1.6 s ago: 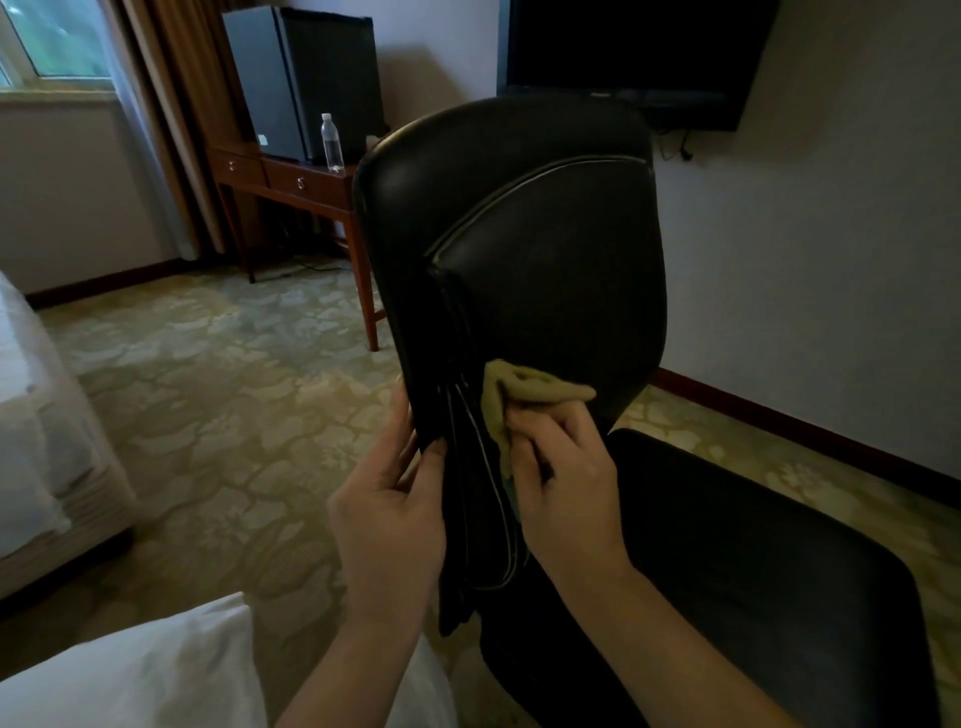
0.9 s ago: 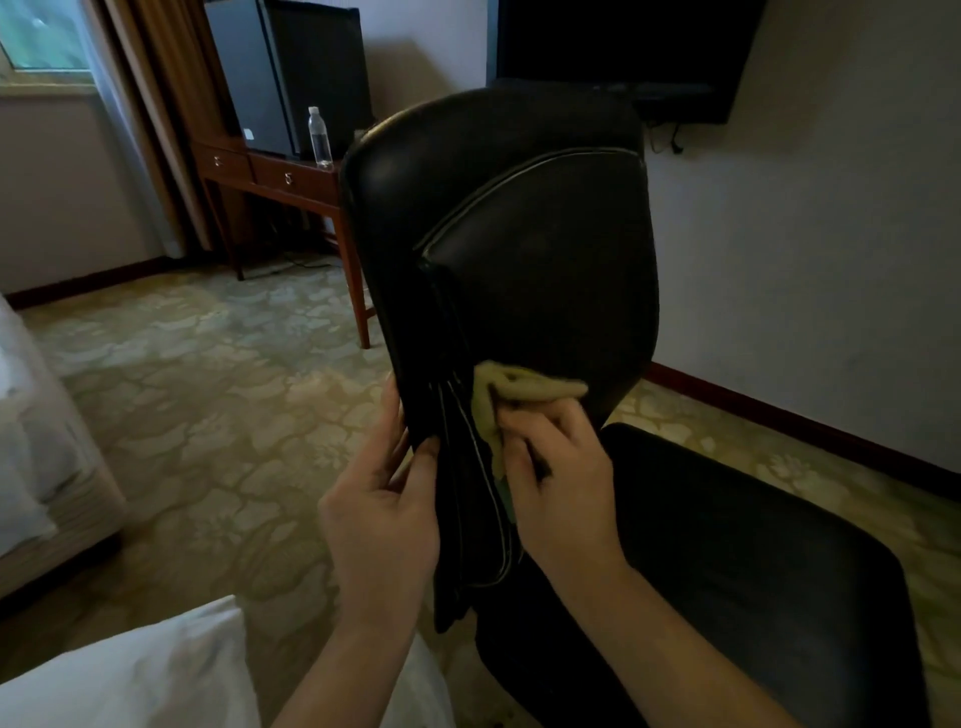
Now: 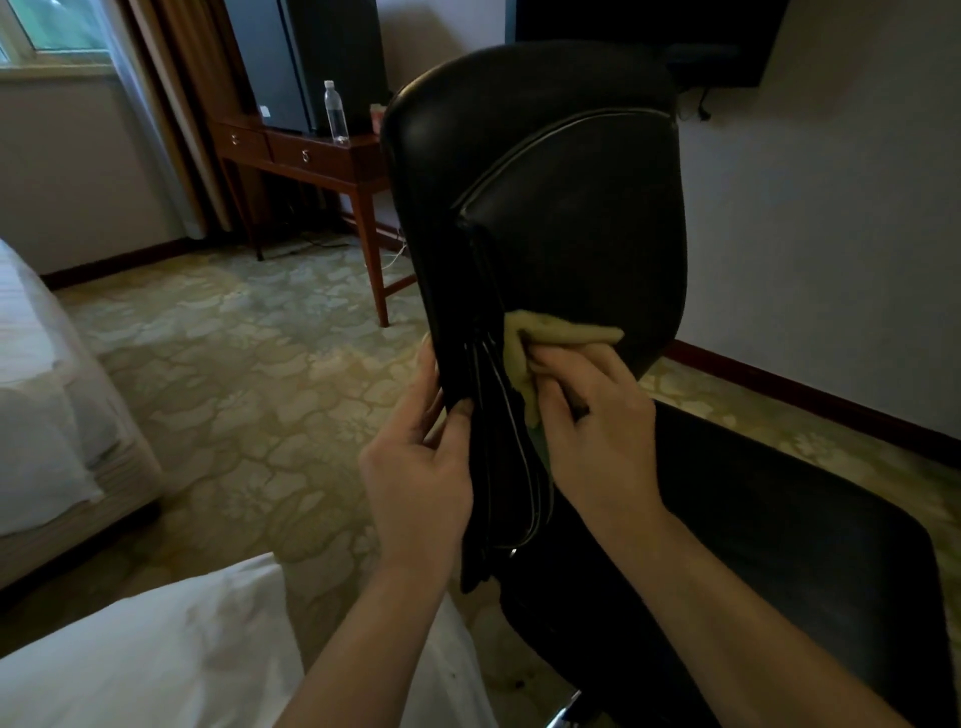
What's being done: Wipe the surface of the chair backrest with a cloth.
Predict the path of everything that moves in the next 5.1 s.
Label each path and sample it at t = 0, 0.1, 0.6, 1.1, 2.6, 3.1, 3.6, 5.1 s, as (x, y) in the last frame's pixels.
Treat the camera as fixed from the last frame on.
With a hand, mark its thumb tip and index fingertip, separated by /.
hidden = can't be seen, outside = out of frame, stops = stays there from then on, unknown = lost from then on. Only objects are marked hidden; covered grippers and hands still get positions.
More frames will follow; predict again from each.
olive green cloth: (535, 342) (521, 308) (545, 360) (556, 392) (547, 367) (555, 411) (555, 412) (550, 375)
left hand: (462, 403)/(427, 336) (461, 402)/(426, 336) (463, 401)/(429, 336) (463, 405)/(430, 340) (461, 427)/(440, 364) (467, 433)/(438, 365) (464, 432)/(435, 362) (461, 438)/(435, 375)
right hand: (548, 373)/(529, 350) (540, 339)/(520, 311) (553, 392)/(533, 363) (563, 421)/(545, 401) (558, 392)/(544, 348) (560, 435)/(544, 422) (562, 440)/(545, 424) (564, 402)/(551, 380)

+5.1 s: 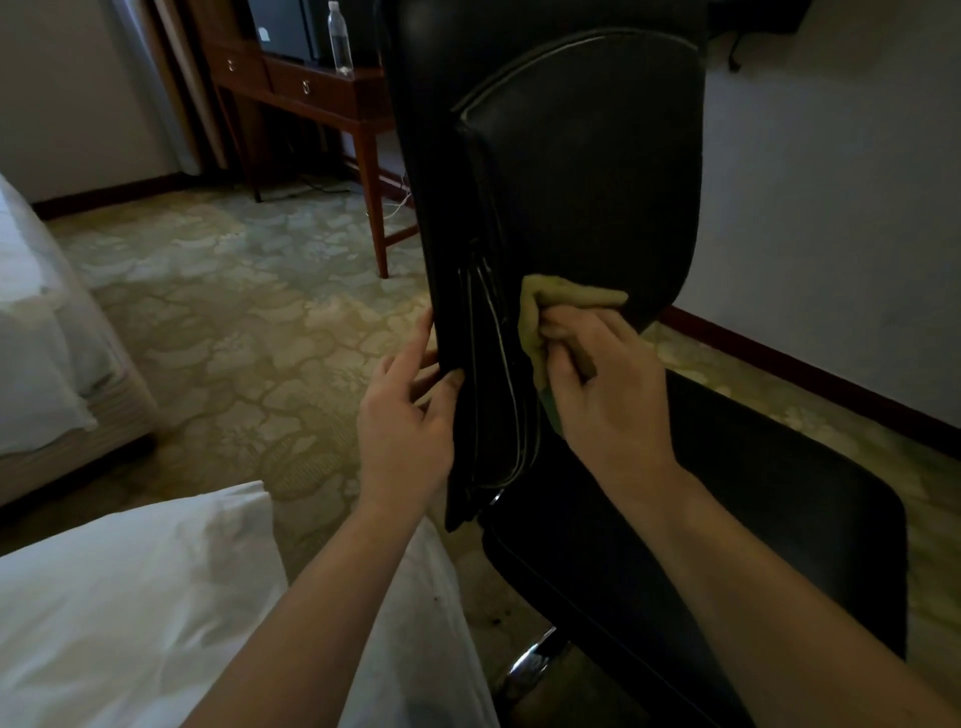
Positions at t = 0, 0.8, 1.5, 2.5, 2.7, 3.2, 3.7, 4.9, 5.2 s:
olive green cloth: (545, 309) (538, 287) (536, 292) (552, 346) (542, 300) (569, 327) (550, 406) (546, 334) (550, 408)
right hand: (557, 338)/(545, 315) (550, 316)/(532, 295) (542, 325)/(528, 314) (558, 372)/(548, 367) (548, 332)/(534, 321) (572, 355)/(558, 343) (548, 427)/(539, 423) (547, 367)/(536, 359) (551, 433)/(545, 438)

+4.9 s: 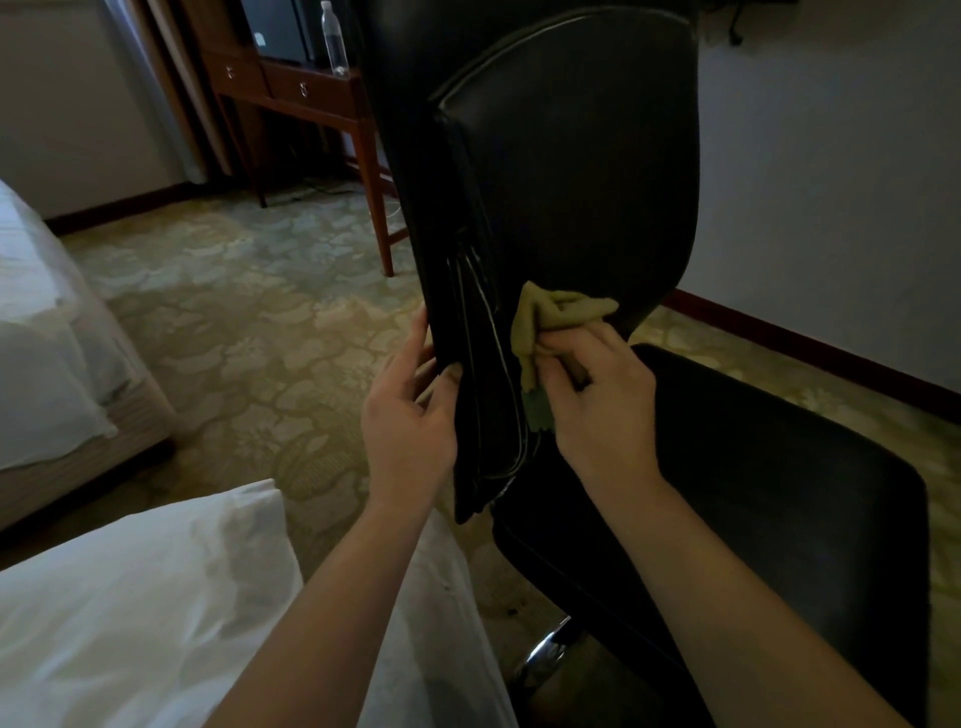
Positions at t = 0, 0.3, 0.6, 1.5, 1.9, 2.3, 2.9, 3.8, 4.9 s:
olive green cloth: (542, 321) (551, 396) (547, 330) (542, 357) (561, 364) (554, 409) (549, 399) (561, 429) (552, 425)
left hand: (447, 368)/(418, 303) (451, 365)/(417, 304) (452, 367)/(421, 305) (450, 367)/(419, 305) (451, 366)/(421, 307) (450, 367)/(420, 307) (452, 375)/(420, 312) (452, 380)/(419, 317) (459, 409)/(433, 355)
right hand: (544, 354)/(533, 346) (552, 420)/(546, 426) (550, 368)/(541, 355) (548, 389)/(538, 368) (560, 389)/(555, 356) (554, 434)/(543, 418) (553, 424)/(540, 414) (558, 449)/(554, 416) (553, 453)/(538, 446)

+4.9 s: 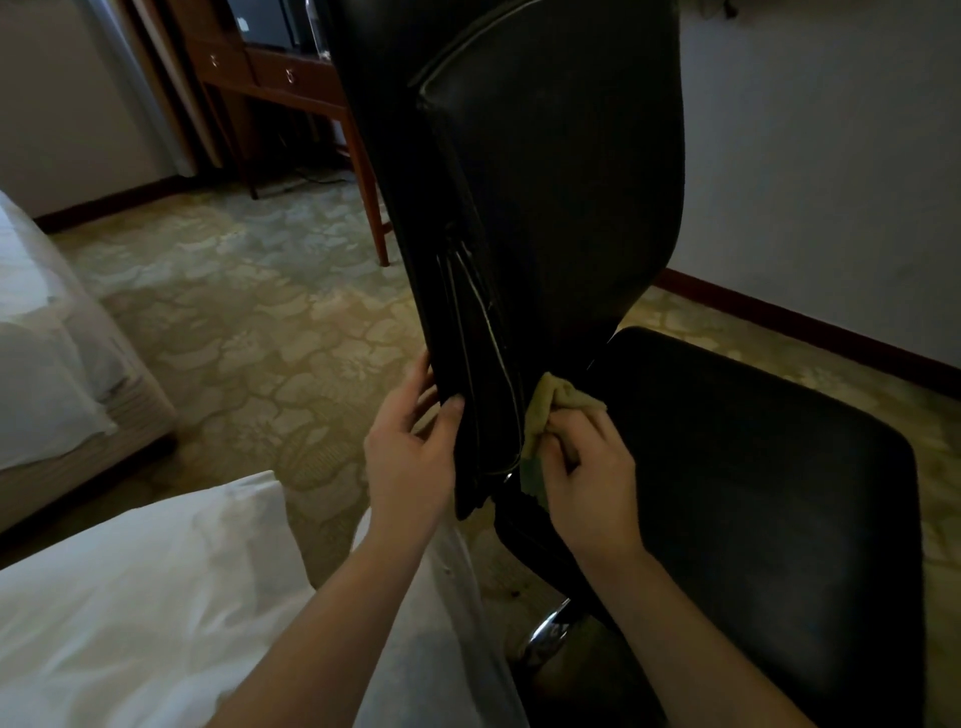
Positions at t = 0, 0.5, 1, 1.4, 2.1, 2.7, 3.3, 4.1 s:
olive green cloth: (547, 410) (548, 361) (568, 437) (548, 434) (536, 453) (522, 476) (562, 364) (490, 336)
left hand: (452, 396)/(425, 343) (450, 399)/(423, 342) (452, 397)/(427, 345) (455, 401)/(423, 346) (459, 418)/(435, 372) (454, 415)/(440, 375) (445, 359)/(426, 312) (427, 287)/(406, 244)
right hand: (548, 437)/(533, 431) (559, 390)/(545, 368) (572, 460)/(560, 454) (549, 454)/(541, 453) (544, 454)/(545, 443) (530, 475)/(530, 460) (562, 363)/(563, 350) (486, 322)/(498, 328)

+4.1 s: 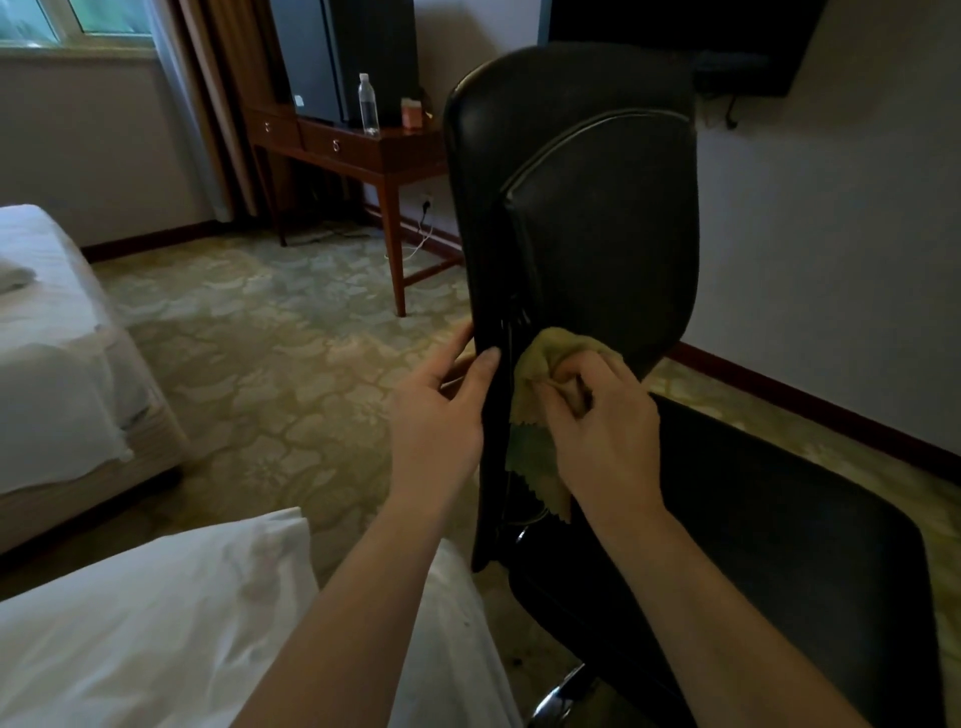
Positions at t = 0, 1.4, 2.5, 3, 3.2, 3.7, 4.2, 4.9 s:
olive green cloth: (541, 393) (543, 351) (566, 448) (550, 411) (560, 423) (560, 442) (547, 392) (558, 404)
left hand: (493, 349)/(484, 313) (491, 355)/(479, 311) (490, 361)/(476, 318) (488, 358)/(474, 315) (491, 361)/(473, 317) (495, 395)/(475, 334) (491, 414)/(473, 342) (493, 419)/(476, 347)
right hand: (538, 381)/(549, 387) (532, 318)/(552, 322) (554, 426)/(581, 431) (544, 380)/(572, 389) (553, 393)/(580, 400) (549, 418)/(570, 417) (539, 365)/(562, 366) (543, 384)/(572, 379)

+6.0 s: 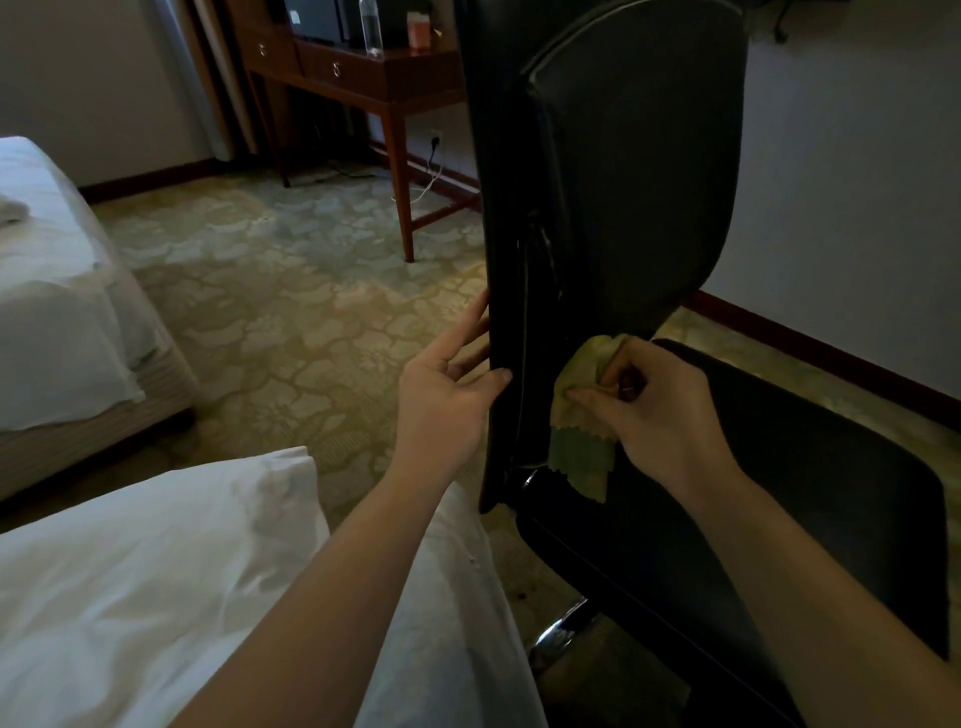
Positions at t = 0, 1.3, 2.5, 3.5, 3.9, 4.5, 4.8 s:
olive green cloth: (583, 410) (575, 420) (573, 415) (571, 481) (578, 395) (576, 400) (570, 427)
right hand: (572, 393)/(602, 394) (569, 403)/(598, 409) (570, 393)/(593, 394) (567, 471)/(585, 471) (574, 423)/(581, 398) (580, 418)/(579, 398) (573, 438)/(574, 427)

